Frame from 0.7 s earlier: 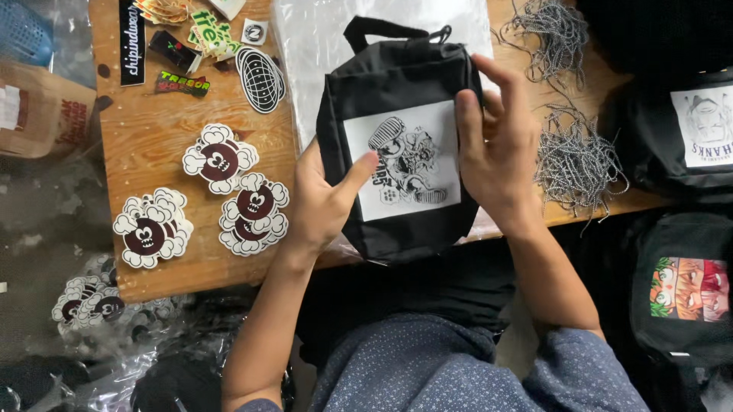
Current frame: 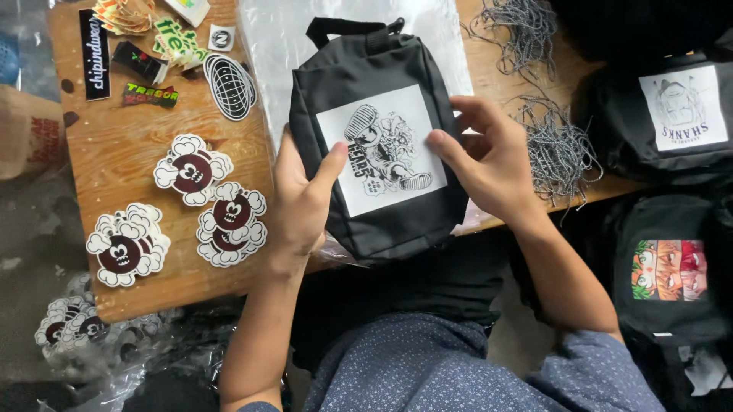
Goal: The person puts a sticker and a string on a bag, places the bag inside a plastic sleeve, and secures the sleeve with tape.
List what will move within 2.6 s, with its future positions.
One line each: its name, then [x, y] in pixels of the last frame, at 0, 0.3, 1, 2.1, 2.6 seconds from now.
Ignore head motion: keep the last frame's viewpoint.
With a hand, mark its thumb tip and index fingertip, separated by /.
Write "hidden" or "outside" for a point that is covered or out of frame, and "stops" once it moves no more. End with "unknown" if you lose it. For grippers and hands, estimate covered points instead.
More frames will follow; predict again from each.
left hand: [343, 141]/[324, 122] [366, 140]/[325, 95] [545, 147]/[550, 141] [354, 174]/[358, 170] [173, 256]/[157, 249]
right hand: [436, 135]/[448, 101] [448, 135]/[456, 121] [563, 129]/[562, 137] [392, 101]/[408, 121] [200, 206]/[225, 184]

